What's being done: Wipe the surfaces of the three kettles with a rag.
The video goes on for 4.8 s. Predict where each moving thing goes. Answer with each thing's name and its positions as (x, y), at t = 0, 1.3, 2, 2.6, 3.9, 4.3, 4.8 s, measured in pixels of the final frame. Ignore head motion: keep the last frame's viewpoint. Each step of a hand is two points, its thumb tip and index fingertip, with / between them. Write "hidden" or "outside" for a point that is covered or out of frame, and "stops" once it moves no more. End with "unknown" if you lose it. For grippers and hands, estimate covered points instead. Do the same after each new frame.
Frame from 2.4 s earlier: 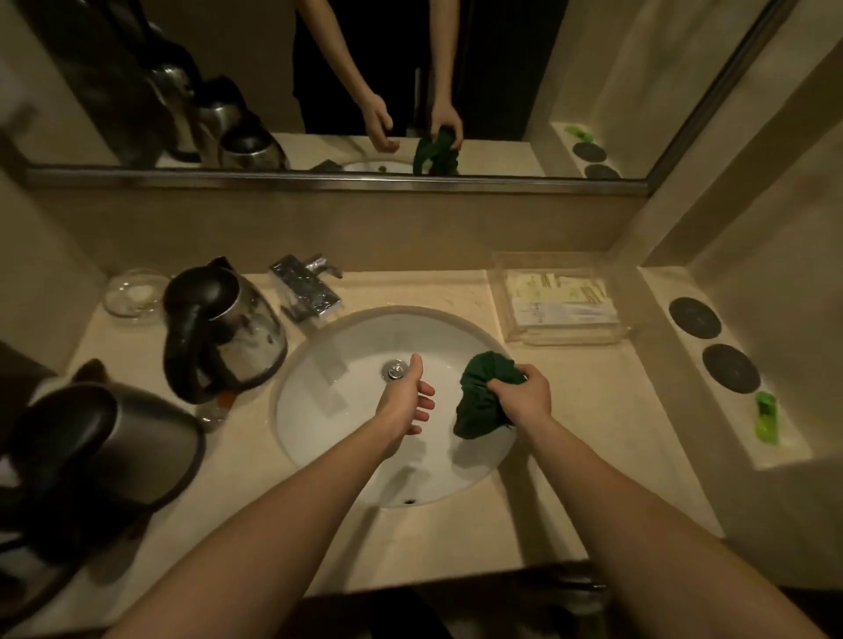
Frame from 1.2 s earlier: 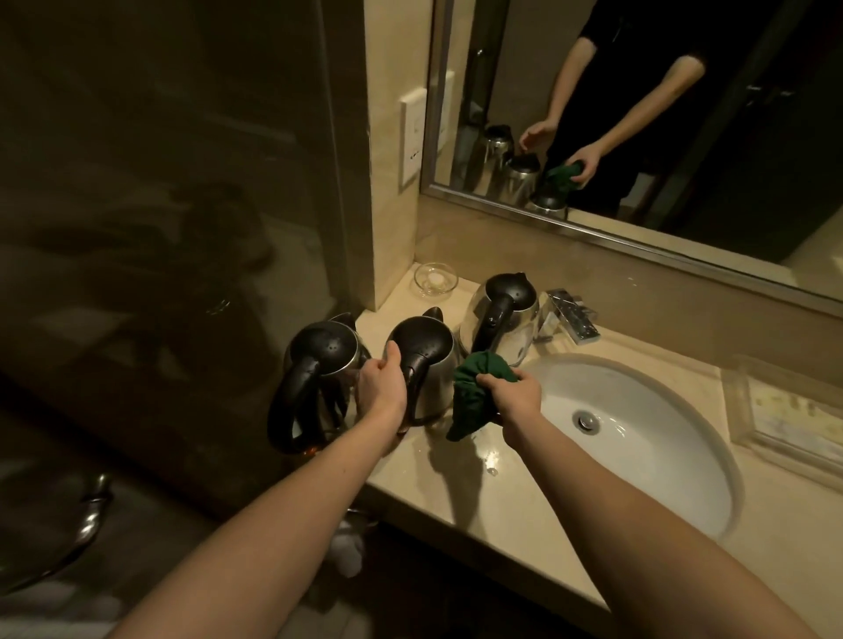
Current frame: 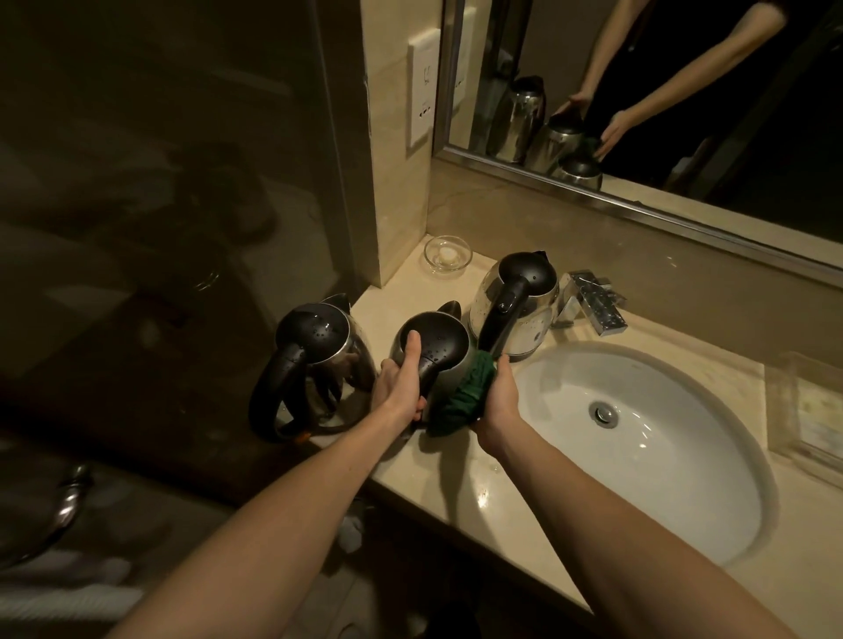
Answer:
green rag: (465, 394) (453, 403) (472, 397) (487, 378) (495, 419) (475, 367) (479, 368)
brushed steel kettle with black lid: (432, 365) (445, 374) (446, 373) (445, 377) (450, 408) (433, 410) (443, 406)
left hand: (415, 326)/(409, 365) (416, 340)/(418, 374) (421, 343)/(421, 377) (426, 342)/(428, 387) (419, 351)/(432, 416) (395, 347)/(422, 414) (394, 347)/(402, 394)
right hand: (500, 354)/(471, 361) (491, 359)/(465, 367) (508, 356)/(470, 357) (514, 331)/(474, 345) (525, 378)/(494, 380) (456, 380)/(451, 354) (482, 367)/(471, 356)

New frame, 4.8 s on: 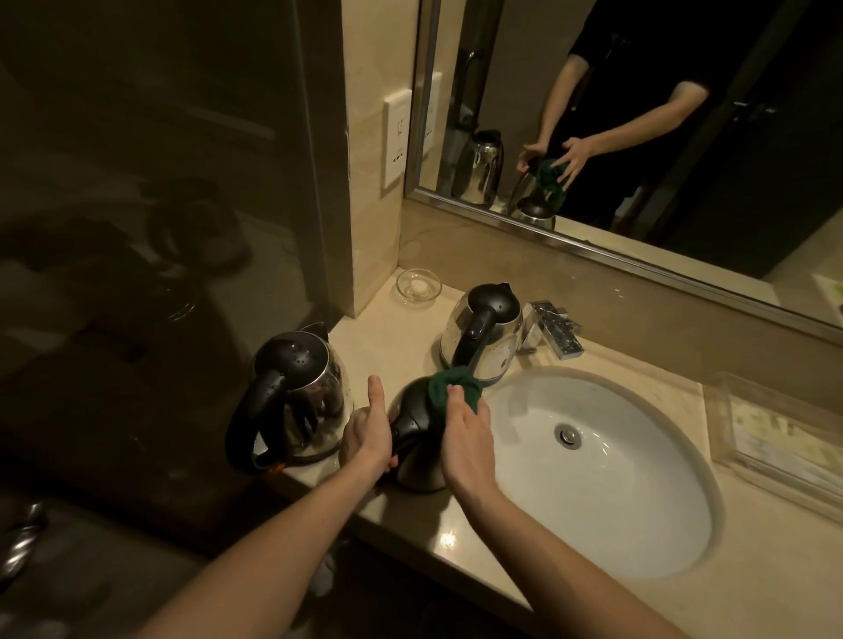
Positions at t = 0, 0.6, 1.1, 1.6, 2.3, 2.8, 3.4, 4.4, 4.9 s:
green rag: (453, 390) (471, 431) (471, 450) (478, 428) (486, 430) (482, 417) (484, 418) (483, 419) (489, 441)
left hand: (373, 372)/(379, 419) (384, 384)/(385, 413) (385, 380)/(384, 410) (394, 376)/(388, 405) (402, 365)/(391, 396) (407, 363)/(396, 390) (401, 365)/(387, 393) (397, 364)/(386, 393) (391, 360)/(385, 396)
right hand: (456, 388)/(445, 380) (497, 403)/(463, 411) (503, 398)/(462, 418) (504, 375)/(465, 405) (494, 367)/(463, 398) (480, 361)/(454, 382) (479, 364)/(450, 386) (495, 367)/(456, 394) (519, 390)/(474, 409)

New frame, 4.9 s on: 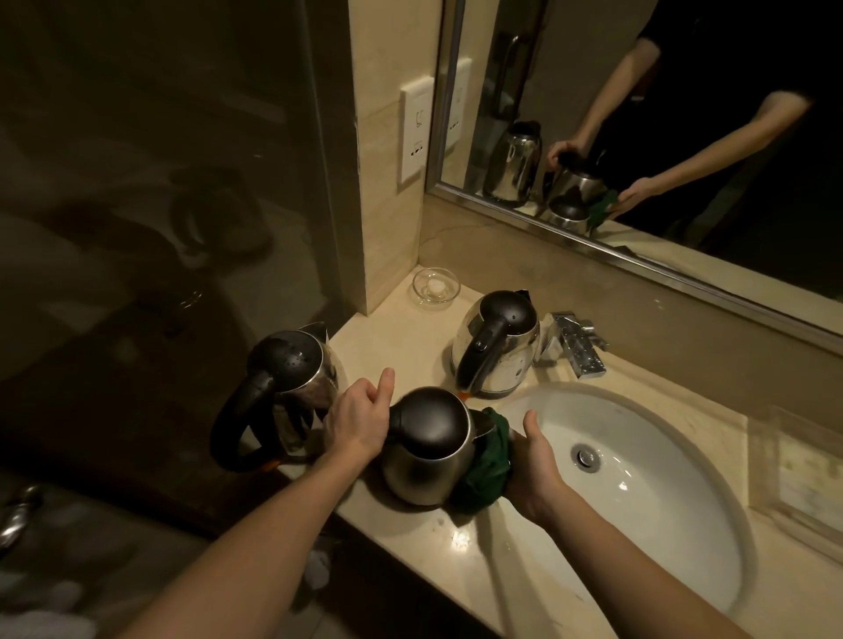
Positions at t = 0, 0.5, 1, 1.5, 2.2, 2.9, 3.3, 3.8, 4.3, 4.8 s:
green rag: (487, 462) (490, 457) (481, 444) (495, 426) (519, 417) (521, 387) (514, 387) (493, 428) (445, 466) (450, 456)
brushed steel kettle with black lid: (429, 443) (416, 415) (411, 393) (416, 345) (412, 334) stops
shiny steel kettle with black spout: (497, 341) (497, 341) (497, 341) (497, 341) (497, 341) (503, 334) (502, 351) (481, 386) (440, 409) (432, 412)
left hand: (387, 368)/(378, 405) (353, 378)/(359, 403) (348, 360)/(348, 387) (360, 315)/(362, 347) (459, 292)/(450, 308) (476, 309)/(471, 348) (478, 327)/(473, 367) (450, 368)/(452, 406) (398, 388)/(404, 425) (381, 395)/(390, 428)
right hand: (526, 410)/(476, 426) (536, 404)/(495, 416) (521, 389)/(483, 404) (537, 375)/(500, 392) (557, 363)/(520, 382) (560, 343)/(520, 347) (556, 340)/(511, 347) (533, 382)/(489, 385) (498, 416)/(446, 426) (494, 407)/(447, 414)

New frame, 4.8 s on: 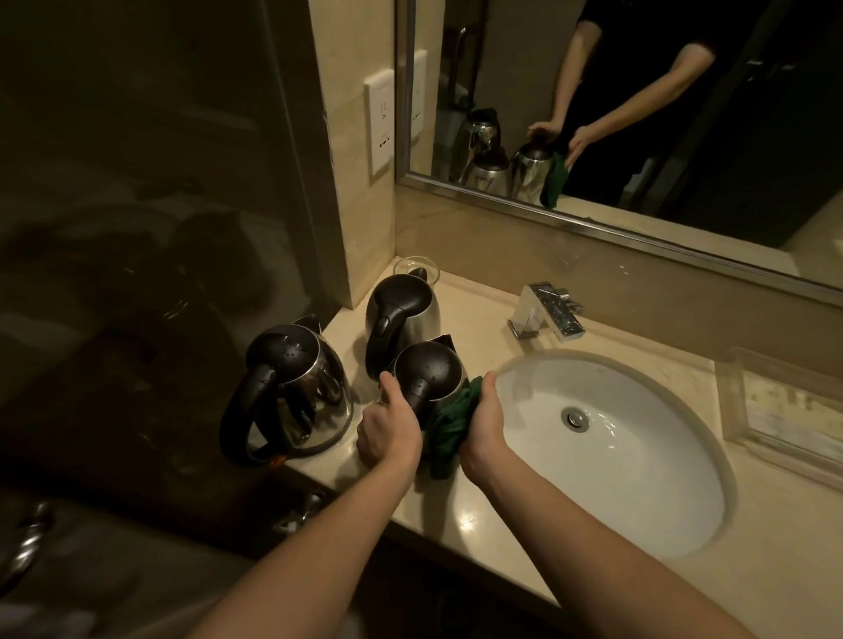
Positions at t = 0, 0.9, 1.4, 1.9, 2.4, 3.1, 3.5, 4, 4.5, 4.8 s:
green rag: (452, 424) (461, 412) (468, 396) (466, 422) (467, 424) (449, 363) (455, 364) (456, 437) (462, 431) (464, 371)
left hand: (381, 374)/(391, 407) (381, 370)/(400, 397) (385, 362)/(403, 404) (390, 372)/(400, 405) (394, 372)/(406, 412) (380, 359)/(412, 416) (380, 363)/(410, 413) (374, 364)/(390, 395) (370, 364)/(381, 380) (360, 360)/(381, 387)
right hand: (487, 372)/(444, 386) (491, 362)/(462, 379) (492, 343)/(453, 362) (497, 366)/(466, 387) (495, 373)/(473, 388) (428, 375)/(426, 365) (441, 375)/(445, 357) (493, 380)/(459, 401) (490, 369)/(469, 389) (451, 372)/(441, 363)

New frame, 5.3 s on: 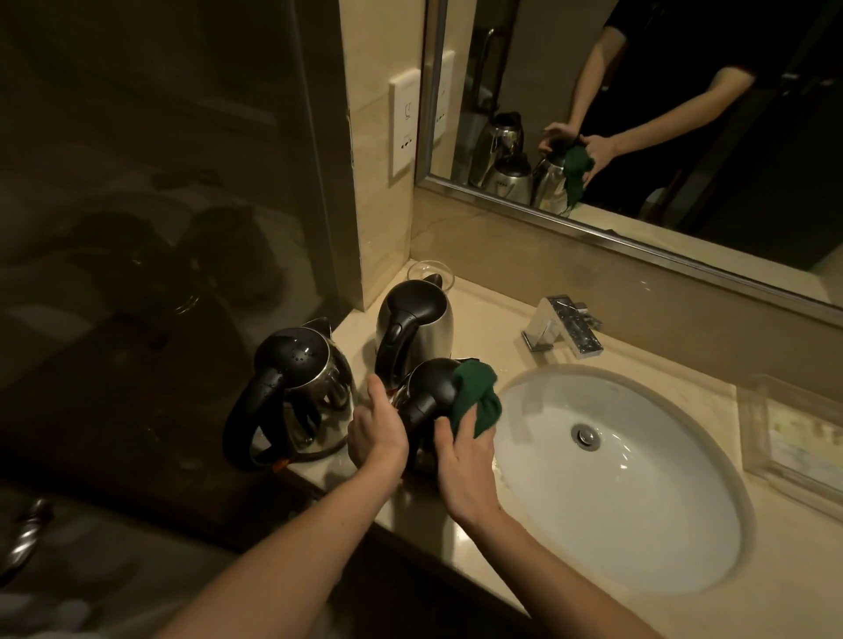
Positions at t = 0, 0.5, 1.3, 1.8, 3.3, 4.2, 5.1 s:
green rag: (476, 394) (473, 440) (495, 422) (494, 424) (496, 416) (519, 436) (477, 389)
shiny steel kettle with black spout: (433, 408) (442, 409) (449, 418) (450, 424) (452, 421) (459, 410) (451, 363)
left hand: (366, 374)/(384, 401) (382, 372)/(403, 407) (391, 364)/(402, 401) (390, 363)/(394, 404) (395, 362)/(396, 405) (399, 365)/(410, 394) (402, 337)/(413, 368)
right hand: (441, 412)/(466, 385) (510, 385)/(470, 399) (522, 366)/(480, 390) (506, 364)/(467, 393) (484, 353)/(453, 392) (561, 373)/(514, 390) (523, 337)/(482, 344)

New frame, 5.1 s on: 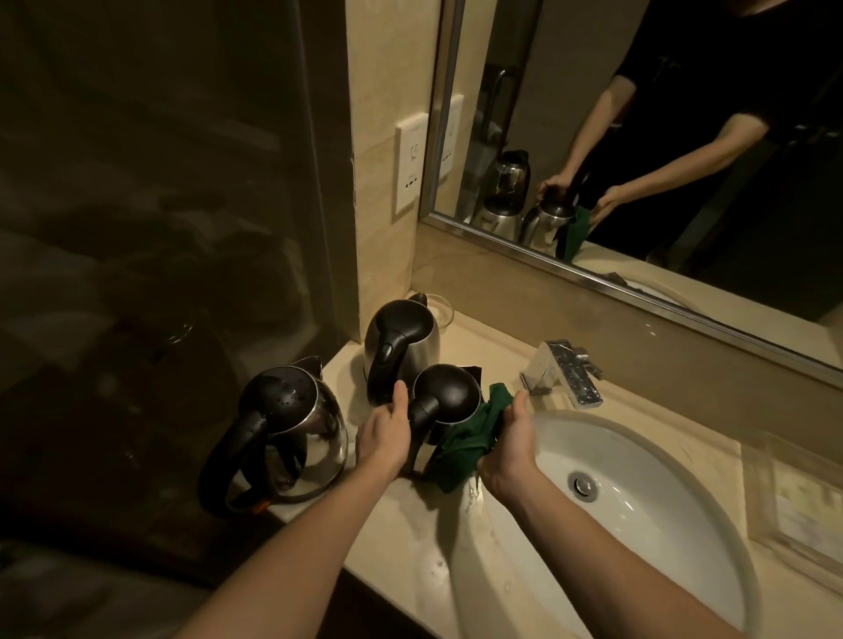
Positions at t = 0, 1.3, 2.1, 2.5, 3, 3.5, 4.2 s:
green rag: (469, 441) (360, 495) (284, 483) (292, 486) (276, 482) (277, 482) (294, 475)
shiny steel kettle with black spout: (444, 411) (428, 405) stops
shiny steel kettle with large black handle: (283, 433) (282, 434) (292, 430) (283, 431) (299, 425) stops
left hand: (394, 381)/(405, 412) (226, 405)/(236, 425) (213, 419)/(266, 442) (211, 414)/(261, 448) (229, 416)/(260, 450) (239, 416)/(264, 455) (239, 416)/(259, 450)
right hand: (519, 389)/(476, 394) (424, 441)/(383, 437) (336, 425)/(295, 430) (343, 432)/(294, 432) (326, 426)/(272, 431) (327, 420)/(272, 429) (339, 418)/(292, 426)

